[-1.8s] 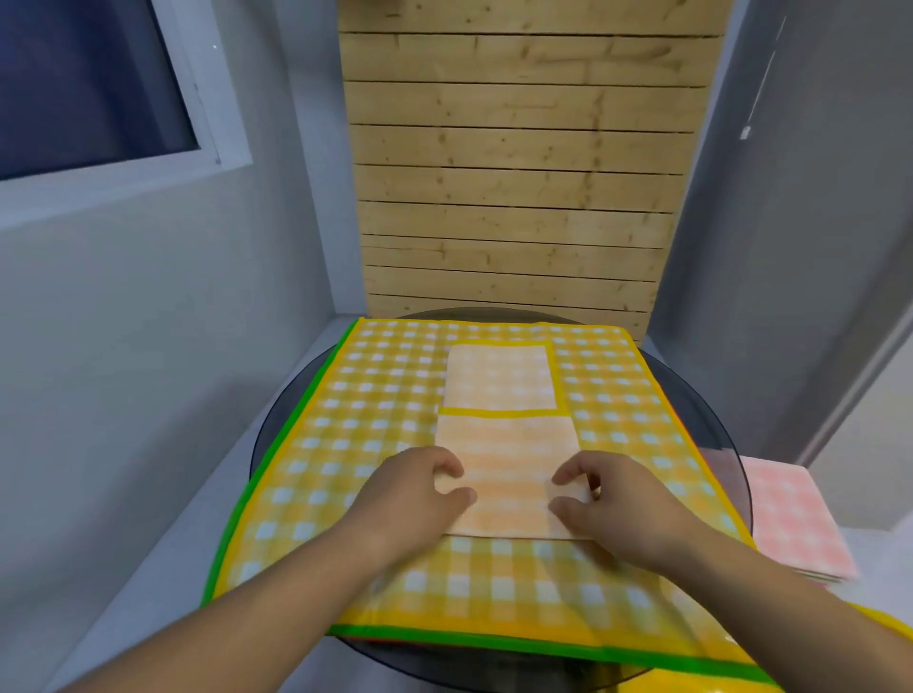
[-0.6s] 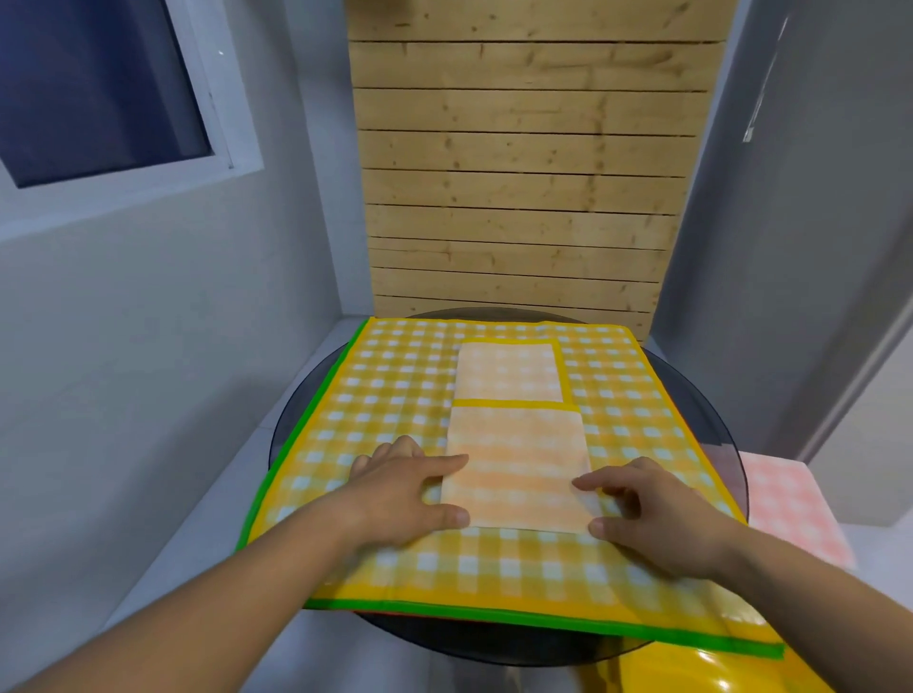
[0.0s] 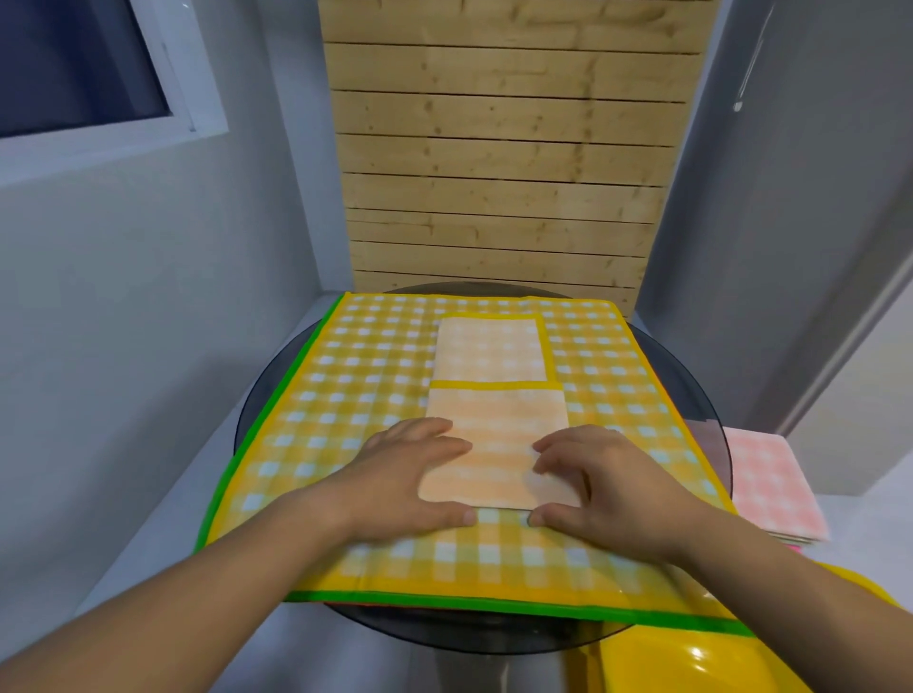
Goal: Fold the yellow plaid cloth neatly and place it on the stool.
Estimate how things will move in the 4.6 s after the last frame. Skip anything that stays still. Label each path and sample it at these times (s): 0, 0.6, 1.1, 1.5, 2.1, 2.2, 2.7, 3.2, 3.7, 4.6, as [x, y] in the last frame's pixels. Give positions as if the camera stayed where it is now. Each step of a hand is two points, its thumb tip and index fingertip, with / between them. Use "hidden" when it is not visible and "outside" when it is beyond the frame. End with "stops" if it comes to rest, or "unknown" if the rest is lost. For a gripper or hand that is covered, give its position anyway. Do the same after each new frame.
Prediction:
pale yellow plaid cloth: [495, 410] [497, 409] [514, 398] [512, 376] [516, 408] [517, 409] [516, 412] [517, 412] [515, 410] [840, 410]
left hand: [475, 510]/[473, 434] [468, 542]/[464, 417] [451, 448]/[461, 415] [455, 408]/[450, 410] [514, 436]/[477, 407] [519, 441]/[480, 410] [483, 445]/[475, 408] [470, 410]/[453, 383] [473, 394]/[451, 377] [862, 431]/[823, 391]
right hand: [528, 517]/[528, 468] [557, 471]/[541, 473] [572, 342]/[573, 385] [557, 400]/[573, 373] [532, 436]/[559, 415] [530, 434]/[562, 416] [559, 448]/[564, 415] [577, 407]/[578, 391] [562, 400]/[571, 378] outside

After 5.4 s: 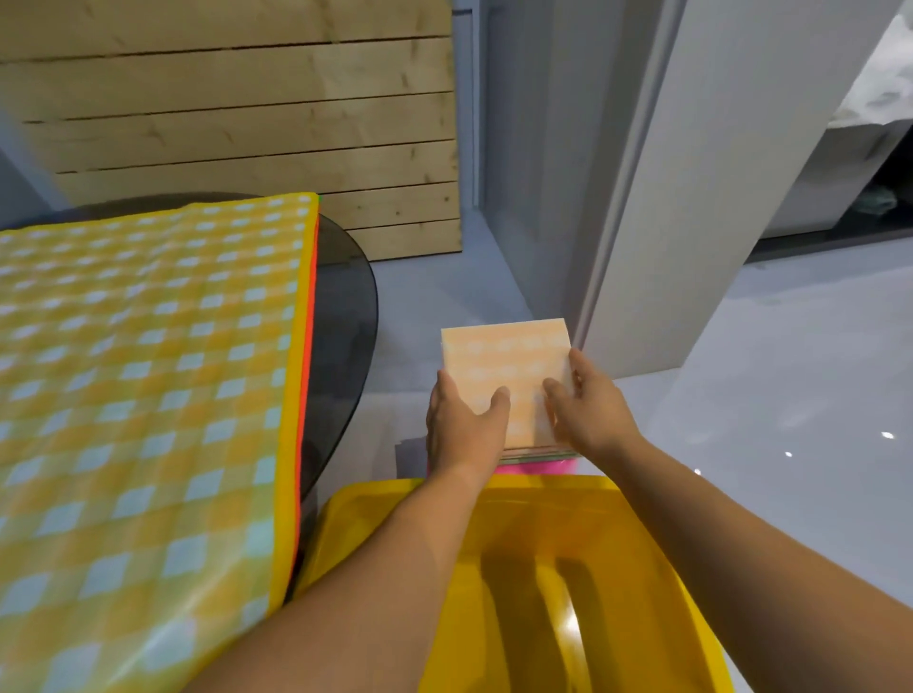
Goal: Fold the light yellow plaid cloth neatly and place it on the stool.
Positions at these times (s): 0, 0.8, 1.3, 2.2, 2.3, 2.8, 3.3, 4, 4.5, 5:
yellow plaid cloth with yellow trim: [121, 386] [121, 386] [121, 386] [103, 397] [106, 400] [101, 401] [64, 352] [205, 346] [214, 358] [217, 351]
left hand: [504, 381]/[455, 366] [464, 301]/[409, 288] outside outside outside outside outside outside outside outside
right hand: [548, 373]/[556, 350] [569, 296]/[567, 284] outside outside outside outside outside [29, 273]/[44, 285] [73, 303]/[86, 308] [77, 245]/[90, 256]

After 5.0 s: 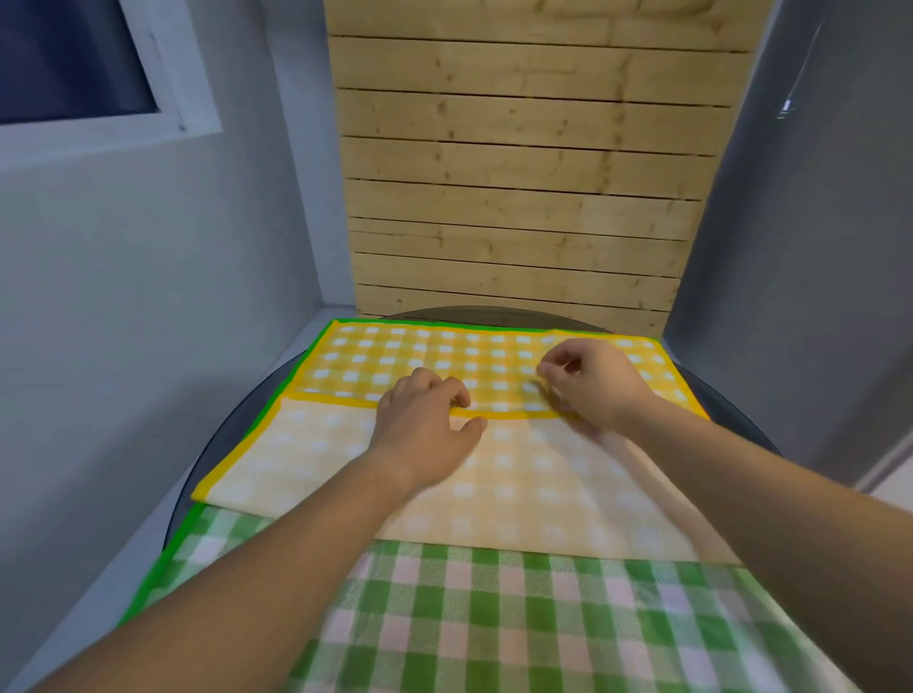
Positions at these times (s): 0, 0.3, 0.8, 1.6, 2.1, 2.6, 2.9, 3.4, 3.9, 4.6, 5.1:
yellow plaid cloth with yellow trim: [499, 436] [497, 432] [501, 433] [513, 433] [512, 471] [504, 472] [501, 472] [500, 494] [532, 574] [536, 634] [539, 643]
left hand: [484, 413]/[470, 402] [482, 413]/[470, 402] [482, 413]/[469, 401] [489, 405]/[482, 397] [489, 536]/[494, 449] [465, 538]/[470, 468] [467, 539]/[467, 469] [469, 564]/[467, 514] outside/[551, 608] outside outside
right hand: [542, 365]/[542, 372] [542, 333]/[556, 331] [545, 311]/[553, 320] [580, 332]/[585, 341] [585, 536]/[586, 539] [585, 552]/[577, 544] [586, 553]/[579, 552] [638, 480]/[625, 472] [584, 549]/[579, 525] outside outside

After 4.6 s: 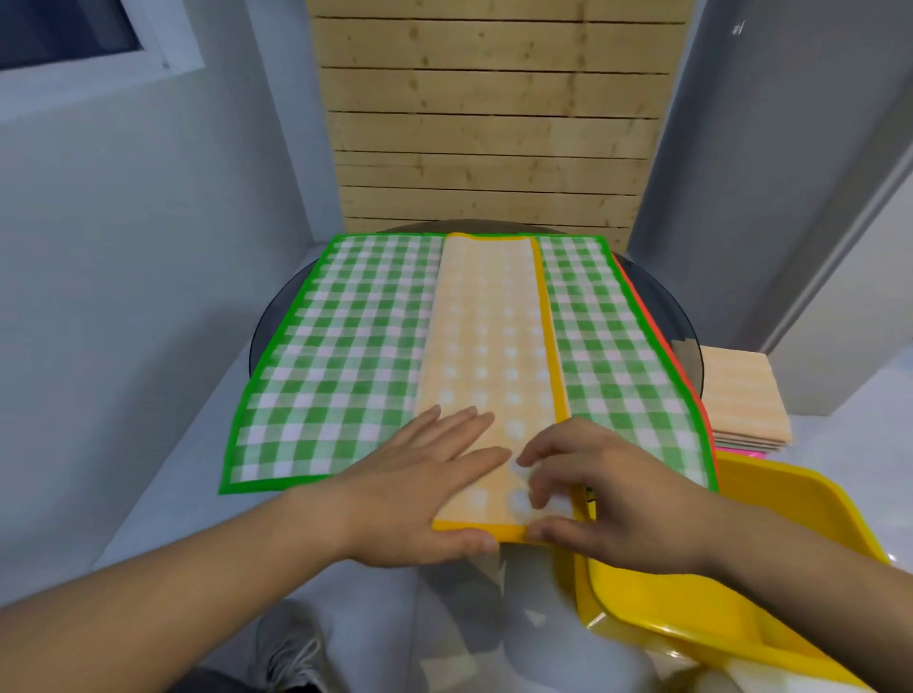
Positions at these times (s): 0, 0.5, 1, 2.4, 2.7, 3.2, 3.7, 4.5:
yellow plaid cloth with yellow trim: [492, 364] [494, 368] [490, 343] [493, 322] [494, 321] [494, 322] [493, 319] [497, 309]
left hand: [496, 536]/[515, 441] [501, 536]/[517, 441] [450, 361]/[502, 378] [482, 371]/[454, 339] [493, 375]/[461, 336] [461, 381]/[456, 335] [473, 402]/[472, 339] [447, 363]/[450, 316]
right hand: [530, 537]/[541, 513] [543, 571]/[545, 523] [550, 421]/[545, 426] [511, 372]/[530, 361] [500, 381]/[533, 372] [551, 387]/[545, 350] [537, 409]/[539, 382] [552, 287]/[549, 304]

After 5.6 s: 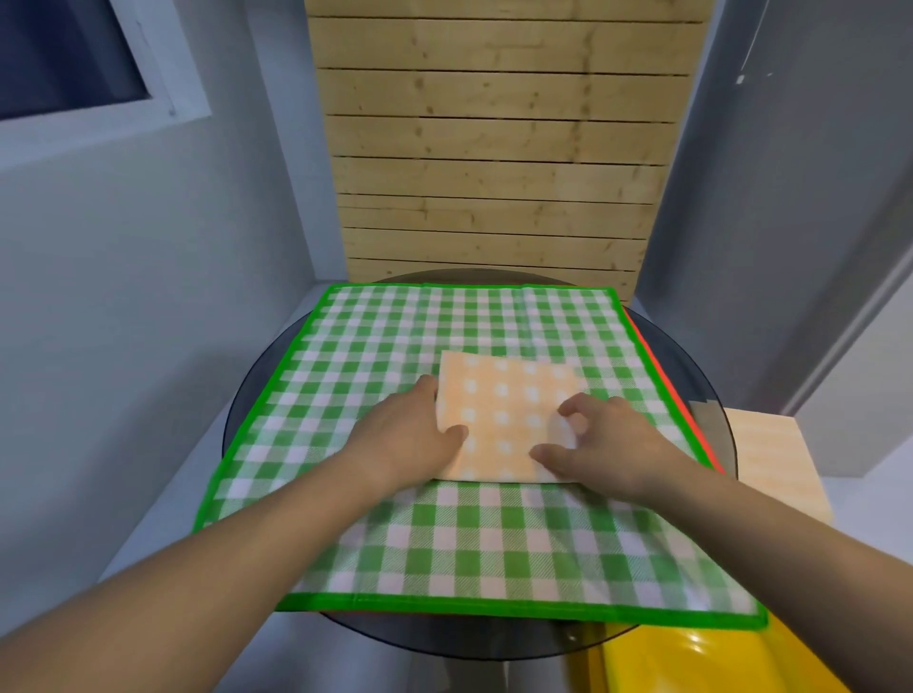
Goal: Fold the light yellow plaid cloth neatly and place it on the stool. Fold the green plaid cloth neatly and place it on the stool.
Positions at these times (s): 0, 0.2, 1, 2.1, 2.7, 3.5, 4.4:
yellow plaid cloth with yellow trim: [508, 417] [512, 418] [511, 421] [646, 395] [894, 436] [752, 447] [779, 442]
left hand: [467, 421]/[444, 390] [498, 430]/[478, 361] [474, 452]/[470, 397] [593, 394]/[581, 355] [860, 437]/[817, 401] [744, 450]/[699, 425] [842, 393]/[808, 378]
right hand: [531, 445]/[558, 406] [514, 447]/[544, 402] [579, 458]/[557, 419] [717, 403]/[723, 373] outside [798, 449]/[794, 441] outside/[904, 385]

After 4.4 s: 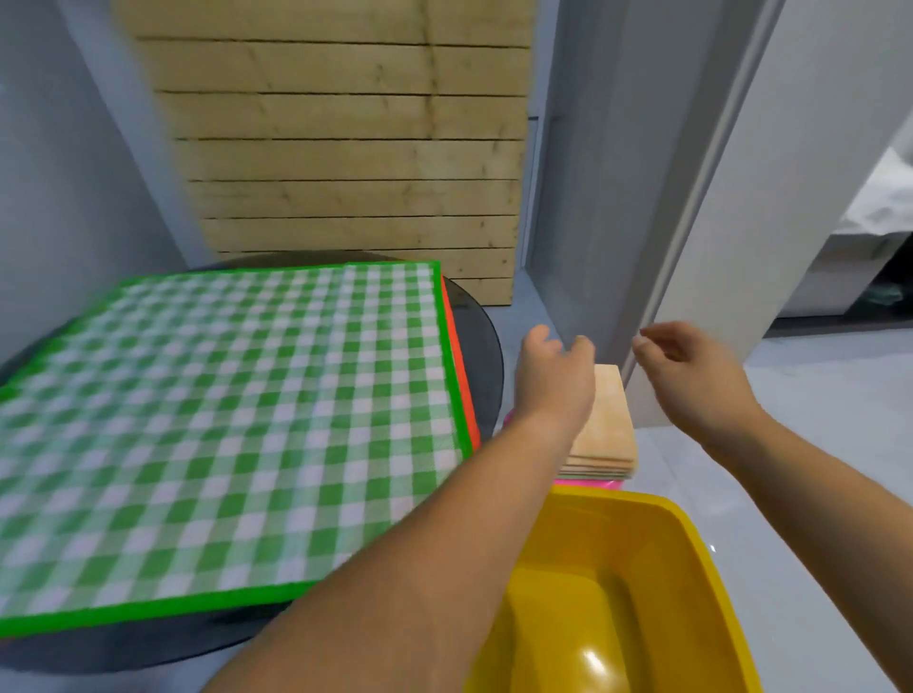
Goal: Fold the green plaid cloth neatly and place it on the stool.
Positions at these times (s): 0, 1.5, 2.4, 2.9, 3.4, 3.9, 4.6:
green plaid cloth: [250, 414] [335, 385] [339, 351] [355, 359] [352, 367] [345, 354] [351, 359]
left hand: [578, 341]/[563, 330] [112, 614]/[156, 527] [81, 336]/[83, 352] [207, 304]/[199, 316] [219, 325]/[208, 329] [196, 414]/[204, 410] [182, 429]/[196, 428]
right hand: [636, 334]/[640, 329] [139, 605]/[175, 582] [167, 322]/[205, 329] [274, 304]/[289, 313] [284, 317]/[301, 322] [254, 423]/[265, 417] [252, 428]/[264, 433]

